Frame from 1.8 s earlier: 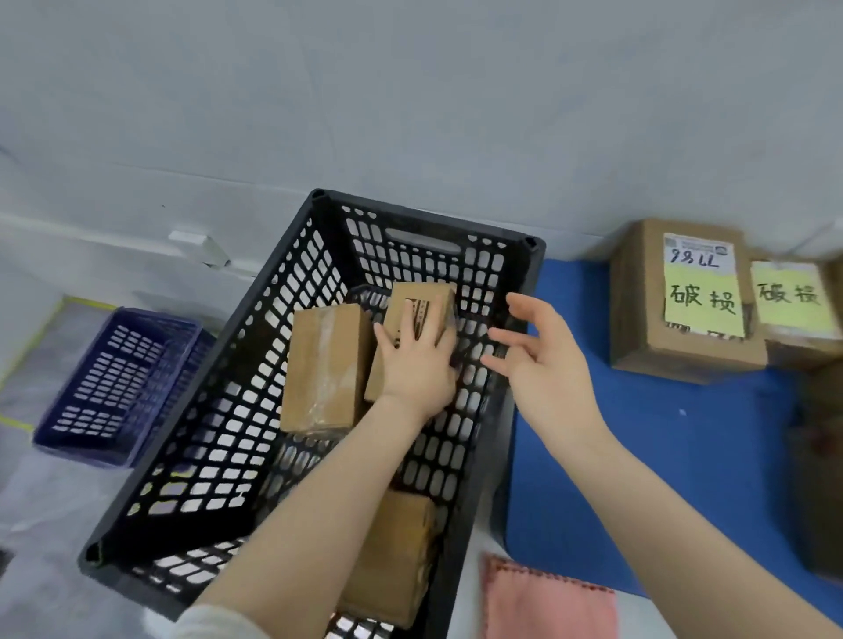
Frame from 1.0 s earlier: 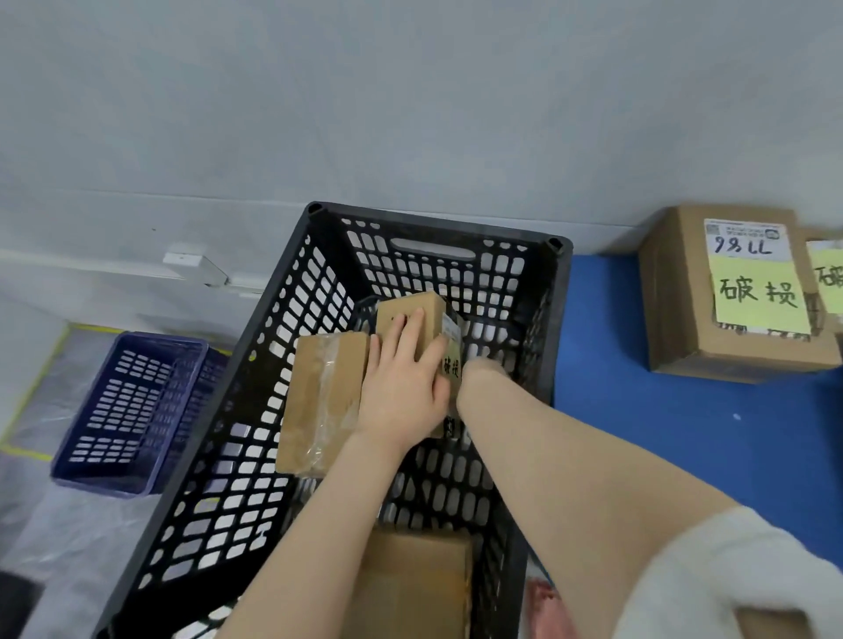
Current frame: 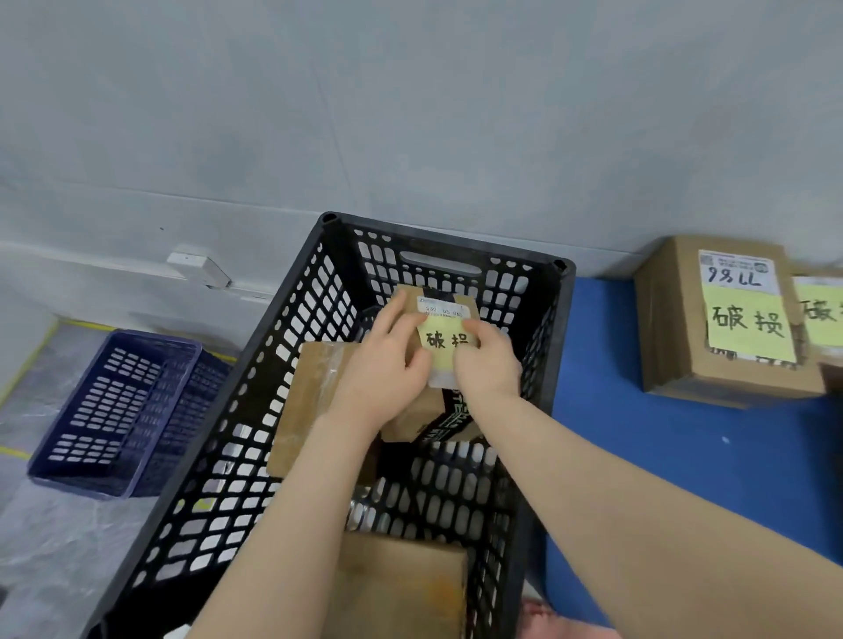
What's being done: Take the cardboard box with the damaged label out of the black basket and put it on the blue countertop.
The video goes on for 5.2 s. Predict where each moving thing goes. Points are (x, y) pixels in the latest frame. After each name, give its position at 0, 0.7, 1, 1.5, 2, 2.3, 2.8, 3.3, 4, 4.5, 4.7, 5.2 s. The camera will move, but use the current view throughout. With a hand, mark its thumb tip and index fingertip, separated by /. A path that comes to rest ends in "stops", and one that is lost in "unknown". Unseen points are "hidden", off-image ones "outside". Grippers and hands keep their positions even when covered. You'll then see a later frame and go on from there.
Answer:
cardboard box with black printed tape: (435, 369) (402, 332) (504, 306) (721, 477) (700, 488) (708, 470) (711, 452) (774, 473) (782, 463) stops
cardboard box with blue-and-white shipping label: (311, 408) (311, 408) (311, 408) (311, 408) (311, 408) (311, 408) (311, 408) (311, 408) (330, 436) (393, 437) (419, 435) (432, 420)
left hand: (422, 344)/(423, 309) (396, 361)/(399, 303) (603, 400)/(590, 297) outside outside outside outside (833, 564)/(831, 443) (295, 450)/(276, 420) (348, 443)/(380, 430) (362, 445)/(370, 402) (412, 450)/(415, 396)
right hand: (470, 349)/(465, 317) (448, 361)/(425, 306) (671, 404)/(638, 320) outside outside outside outside outside (410, 462)/(358, 427) (437, 426)/(414, 404) (448, 426)/(429, 377) (449, 454)/(420, 386)

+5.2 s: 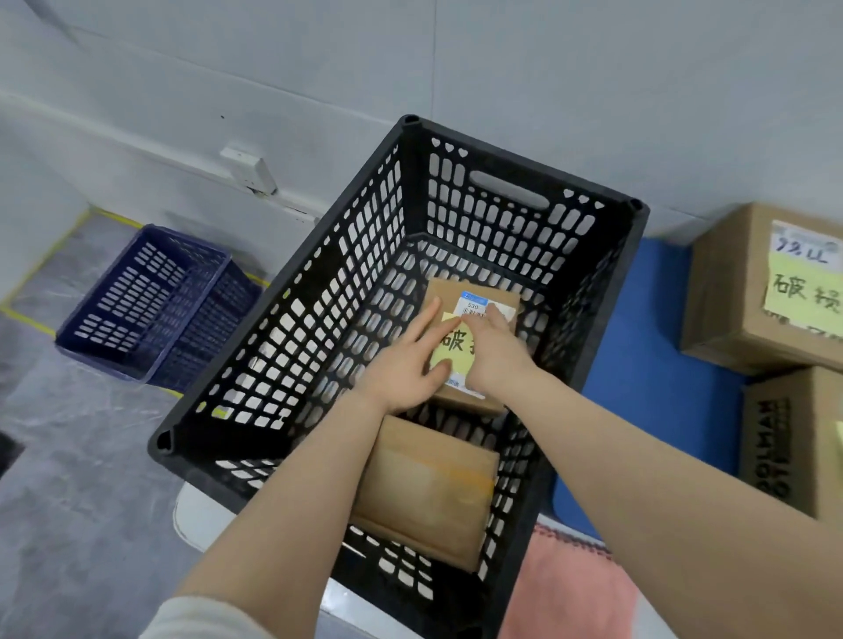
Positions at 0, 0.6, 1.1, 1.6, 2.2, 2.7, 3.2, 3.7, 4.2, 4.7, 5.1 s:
cardboard box with blue-and-white shipping label: (468, 343) (458, 278) outside (769, 447) (739, 432) stops
cardboard box with orange tape: (427, 490) (427, 490) (427, 490) (427, 490) (427, 490) (427, 490) (418, 481) (439, 404) (454, 384) (434, 367) (421, 336)
left hand: (448, 362)/(459, 314) (440, 302)/(457, 231) outside (802, 494)/(804, 415) (736, 453)/(749, 395) (431, 407)/(435, 349) (361, 430)/(381, 396) (418, 394)/(418, 317) (439, 409)/(425, 346) (427, 388)/(410, 327) (421, 364)/(404, 295)
right hand: (481, 373)/(463, 309) (477, 314)/(479, 244) outside (820, 506)/(804, 426) (784, 477)/(761, 414) (680, 430)/(638, 396) (417, 464)/(377, 429) (440, 353)/(419, 321) (459, 397)/(452, 353) (440, 387)/(433, 341) (435, 366)/(423, 310)

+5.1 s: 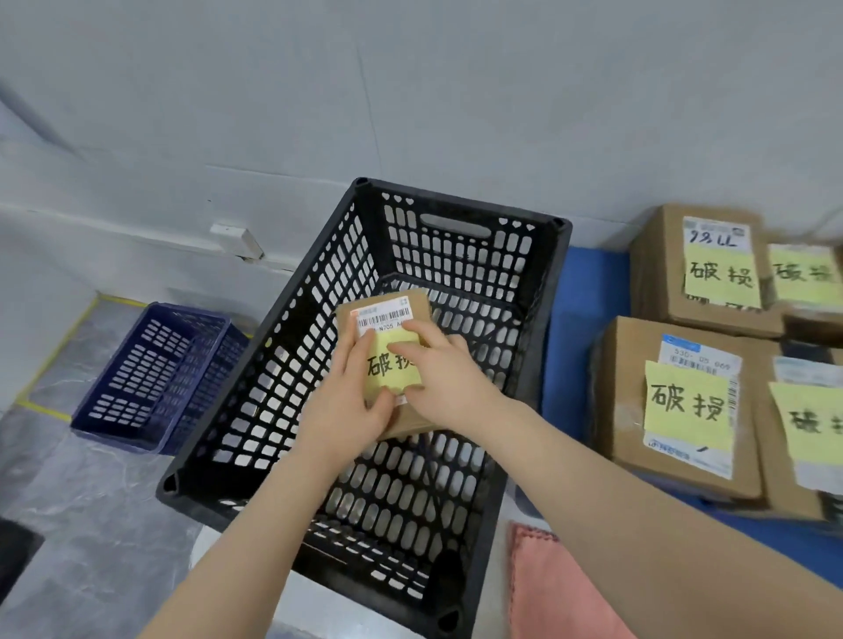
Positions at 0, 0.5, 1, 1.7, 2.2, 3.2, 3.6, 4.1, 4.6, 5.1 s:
cardboard box with orange tape: (390, 362) (591, 243) outside outside outside outside outside outside stops
left hand: (391, 387)/(370, 328) (645, 298)/(642, 181) outside outside outside outside outside outside (493, 422)/(450, 351) (237, 451)/(230, 381)
right hand: (404, 386)/(388, 339) (688, 298)/(677, 202) outside outside outside outside outside outside (671, 456)/(620, 415) (463, 502)/(482, 425)

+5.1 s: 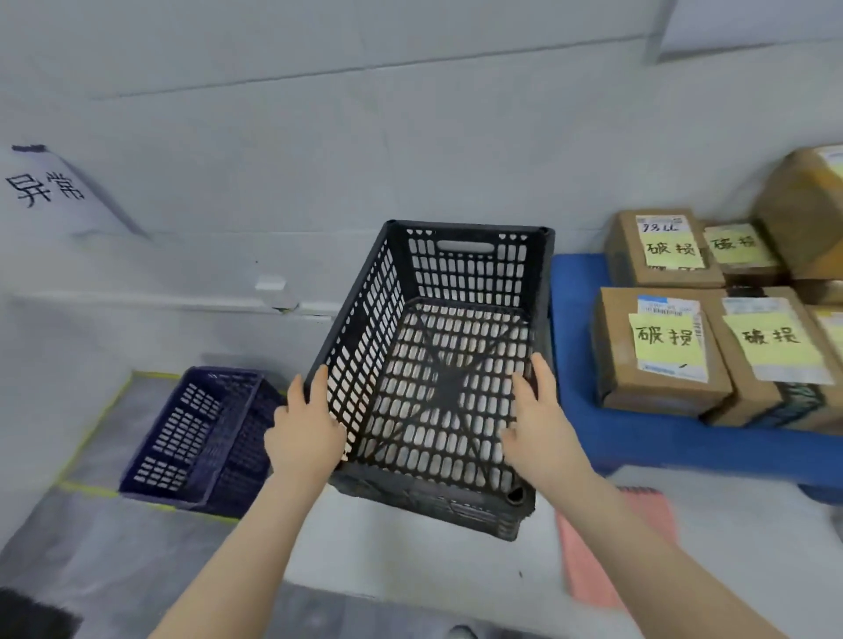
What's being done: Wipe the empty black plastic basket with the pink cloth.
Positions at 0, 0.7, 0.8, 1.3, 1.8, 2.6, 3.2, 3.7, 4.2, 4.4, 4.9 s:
black plastic basket: (441, 375) (435, 421) (437, 418) (433, 419) (433, 419) (433, 419) (443, 387) (442, 383) (445, 382) (446, 379) (453, 388)
pink cloth: (616, 547) (616, 547) (616, 547) (616, 547) (623, 547) (547, 378) (383, 211) (380, 268) (399, 266) (436, 269) (518, 265)
left hand: (327, 418)/(318, 365) (327, 519)/(325, 463) (331, 513)/(327, 455) (673, 536)/(687, 491) (618, 561)/(593, 514) (503, 380)/(489, 324) (332, 376)/(321, 314) (333, 374)/(317, 315) (332, 372)/(318, 311) (333, 372)/(318, 311) (341, 374)/(327, 310)
right hand: (509, 427)/(513, 369) (524, 489)/(515, 426) (519, 482)/(508, 425) (656, 545)/(639, 519) (662, 559)/(650, 518) (570, 377)/(539, 370) (387, 251)/(368, 206) (380, 270)/(362, 250) (398, 272)/(382, 246) (438, 269)/(420, 241) (517, 273)/(512, 248)

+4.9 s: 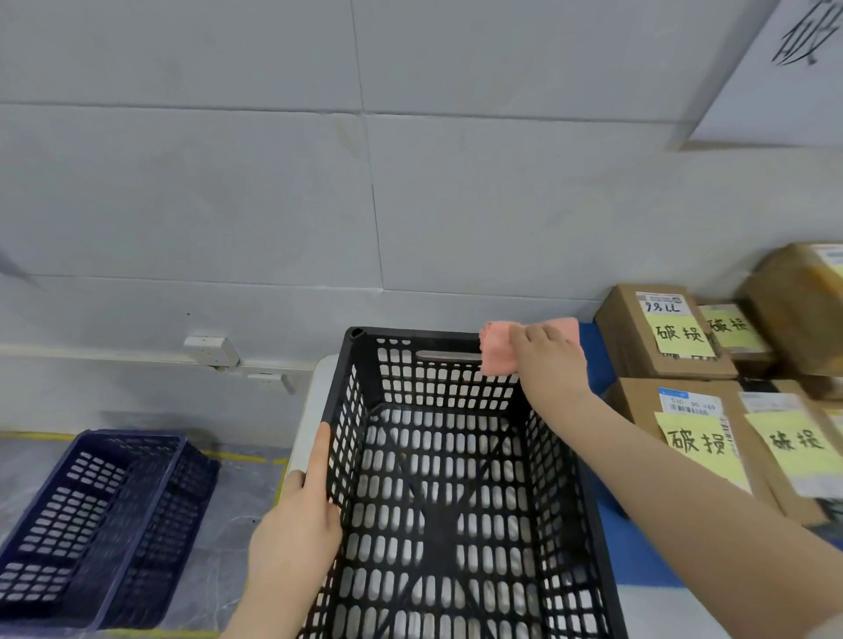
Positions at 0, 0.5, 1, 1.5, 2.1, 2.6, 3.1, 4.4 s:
black plastic basket: (454, 494) (455, 491) (451, 492) (450, 494) (455, 499) (446, 505) (443, 505) (424, 526)
pink cloth: (524, 345) (529, 329) (356, 353) (352, 342) (508, 354) (598, 335) (533, 358) (563, 500)
left hand: (322, 502)/(308, 421) (323, 499)/(312, 421) (322, 500)/(315, 424) (323, 499)/(311, 422) (326, 501)/(316, 420) (321, 495)/(317, 414) (326, 488)/(333, 424) (304, 544)/(312, 477)
right hand: (531, 359)/(522, 328) (568, 352)/(549, 326) (357, 377)/(345, 356) (374, 354)/(362, 329) (546, 361)/(540, 334) (631, 357)/(614, 339) (578, 396)/(550, 367) (626, 552)/(563, 497)

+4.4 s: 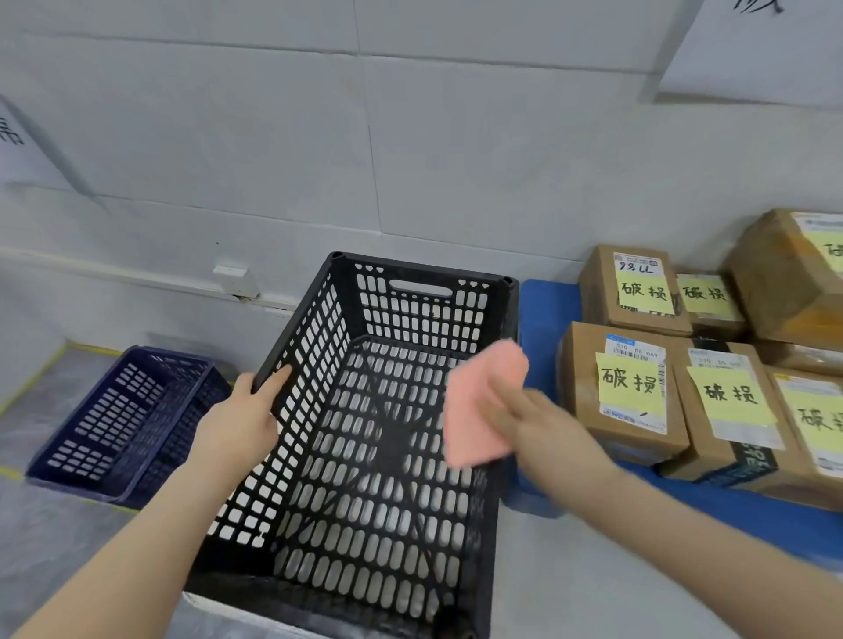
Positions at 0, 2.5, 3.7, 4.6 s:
black plastic basket: (382, 435) (385, 418) (371, 385) (374, 386)
pink cloth: (482, 402) (463, 525) (297, 510) (349, 509)
left hand: (265, 408)/(281, 361) (259, 456)/(269, 418) (246, 463)/(277, 429) (249, 475)/(278, 431)
right hand: (530, 453)/(484, 402) (465, 551)/(416, 525) (267, 582)/(273, 509) (339, 581)/(323, 511)

